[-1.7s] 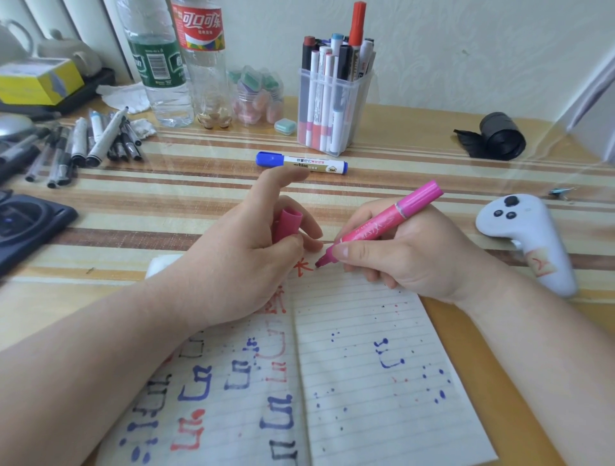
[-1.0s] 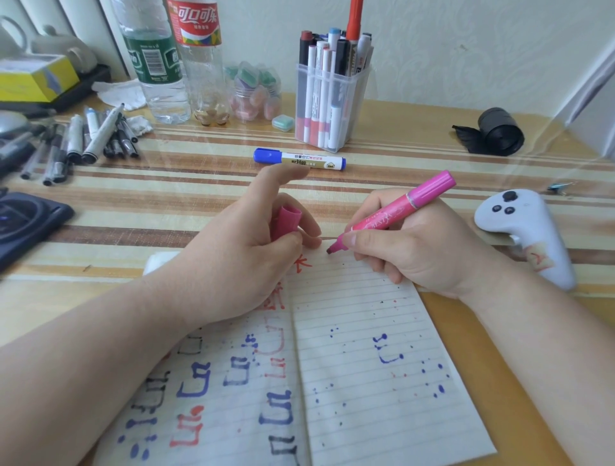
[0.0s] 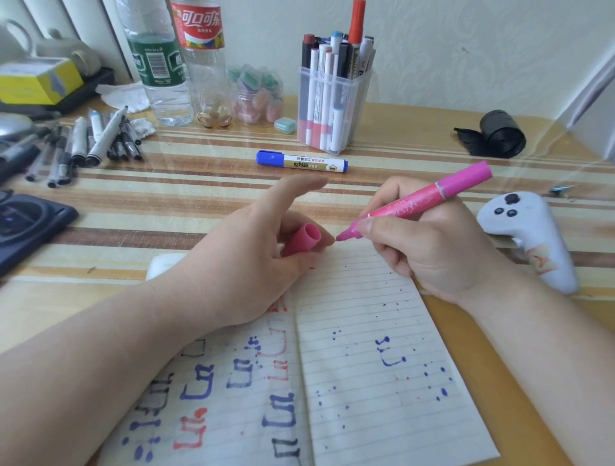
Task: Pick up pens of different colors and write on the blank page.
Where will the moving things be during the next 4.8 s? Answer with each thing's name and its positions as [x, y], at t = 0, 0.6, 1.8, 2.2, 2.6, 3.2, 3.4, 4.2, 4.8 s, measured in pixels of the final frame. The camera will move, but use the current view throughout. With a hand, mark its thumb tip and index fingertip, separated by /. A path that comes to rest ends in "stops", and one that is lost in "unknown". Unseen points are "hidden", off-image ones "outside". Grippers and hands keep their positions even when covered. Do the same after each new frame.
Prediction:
pink marker: [415, 202] [392, 222] [340, 227] [338, 185] [329, 206] [325, 220] [336, 224] [354, 174] outside
pink marker cap: [303, 239] [306, 249] [291, 222] [273, 196] [323, 259] [325, 270] [342, 247] [423, 137] outside
left hand: [316, 251]/[332, 177] [332, 251]/[352, 198] [291, 160]/[289, 224] [311, 197]/[284, 189] [346, 261]/[325, 214] [338, 270]/[331, 231] [330, 268]/[323, 226] [316, 209]/[316, 204] [327, 230]/[317, 182]
right hand: [359, 225]/[370, 227] [333, 249]/[342, 234] [339, 219]/[351, 228] [363, 186]/[352, 174] [322, 218]/[323, 218] [319, 236]/[321, 231] [316, 257]/[320, 247] [397, 162]/[386, 162] outside

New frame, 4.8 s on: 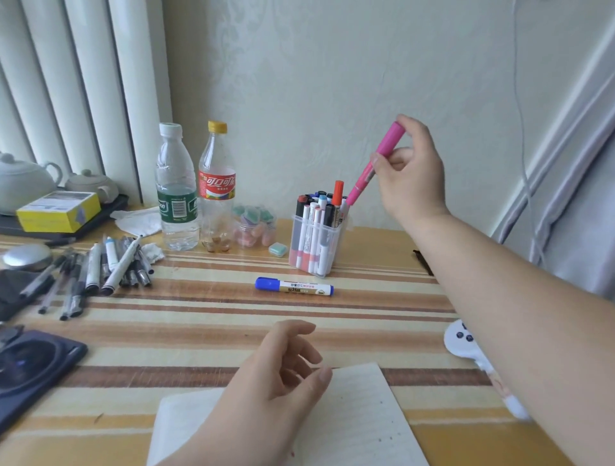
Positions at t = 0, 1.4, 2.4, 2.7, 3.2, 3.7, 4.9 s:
pink marker: [371, 168] [356, 189] [345, 212] [343, 213] [338, 214] stops
pink marker cap: [390, 139] [372, 159] [352, 177] [340, 175] [341, 180] stops
blue and white marker: [295, 286] [295, 286] [295, 286] [295, 286] [293, 287] [366, 334] [385, 360]
blue marker cap: [268, 283] [268, 283] [268, 283] [268, 283] [267, 285] [329, 361] [323, 383]
left hand: [331, 377]/[320, 331] [330, 383]/[326, 339] [331, 383]/[330, 360] [330, 378]/[329, 363] [325, 371]/[324, 361] [319, 357]/[313, 319] [368, 373]/[356, 386]
right hand: [377, 153]/[395, 118] [356, 166]/[375, 153] [348, 176]/[348, 177] [341, 175]/[337, 173] [308, 291]/[297, 273] [368, 320]/[370, 330] [364, 356]/[366, 382]

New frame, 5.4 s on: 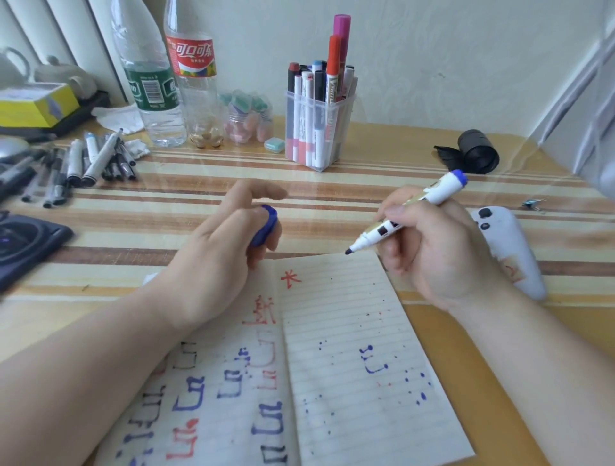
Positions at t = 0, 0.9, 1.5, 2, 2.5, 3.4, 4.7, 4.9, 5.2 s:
blue and white marker: [406, 212] [363, 228] [358, 230] [361, 235] [360, 235] [383, 216] [365, 233] [372, 228] [373, 230]
blue marker cap: [263, 225] [278, 217] [281, 220] [280, 221] [281, 223] [282, 224] [288, 227] stops
left hand: [263, 213]/[292, 200] [287, 224]/[290, 181] [294, 227]/[298, 191] [296, 229]/[298, 193] [297, 230]/[299, 195] [298, 231]/[299, 196] [303, 235]/[302, 199] stops
right hand: [391, 211]/[380, 222] [332, 250]/[339, 251] [329, 250]/[338, 256] [329, 259]/[341, 265] [330, 260]/[339, 266] [353, 238]/[358, 244] [334, 256]/[345, 265] [345, 254]/[357, 265] [340, 250]/[349, 256]

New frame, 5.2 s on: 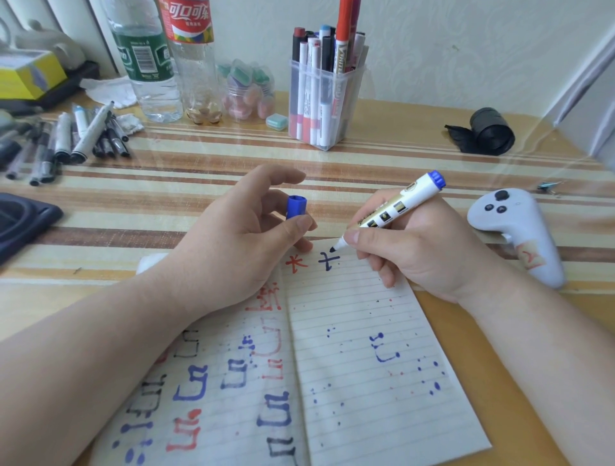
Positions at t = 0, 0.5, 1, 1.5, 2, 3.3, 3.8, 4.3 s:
blue and white marker: [389, 210] [386, 216] [396, 207] [411, 198] [410, 201] [323, 237] [323, 260] [336, 270]
blue marker cap: [296, 207] [296, 207] [296, 207] [303, 221] [309, 229] [267, 221] [263, 258] [267, 272]
left hand: [310, 216]/[309, 178] [311, 217]/[308, 181] [314, 214]/[308, 180] [317, 235]/[304, 212] [321, 243]/[321, 224] [271, 171]/[289, 228] [276, 170]/[308, 255] [278, 181]/[290, 230]
right hand: [349, 233]/[358, 240] [341, 242]/[350, 244] [358, 237]/[368, 244] [363, 214]/[364, 209] [380, 203]/[367, 213] [338, 230]/[327, 243] [339, 248]/[328, 256] [408, 177]/[332, 181]

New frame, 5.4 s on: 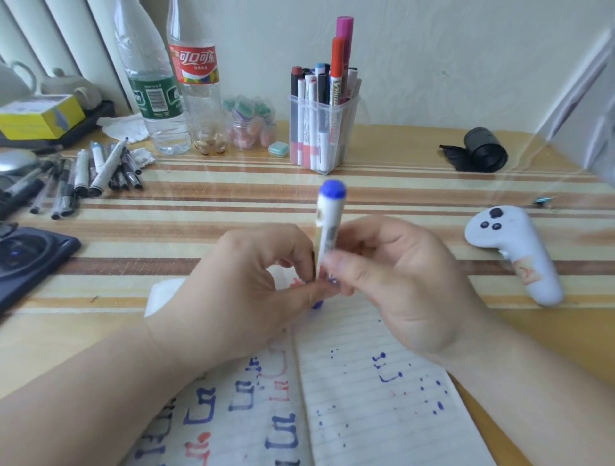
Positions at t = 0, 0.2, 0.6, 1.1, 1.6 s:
blue and white marker: [326, 245] [334, 247] [337, 228] [318, 204] outside
blue marker cap: [318, 300] [321, 300] [332, 285] [361, 183] outside
left hand: [334, 283]/[306, 279] [336, 281]/[314, 270] [300, 231]/[292, 247] [263, 209]/[259, 214] [277, 221]/[273, 226]
right hand: [327, 261]/[325, 247] [319, 263]/[312, 256] [333, 234]/[313, 224] [330, 194]/[336, 199] outside

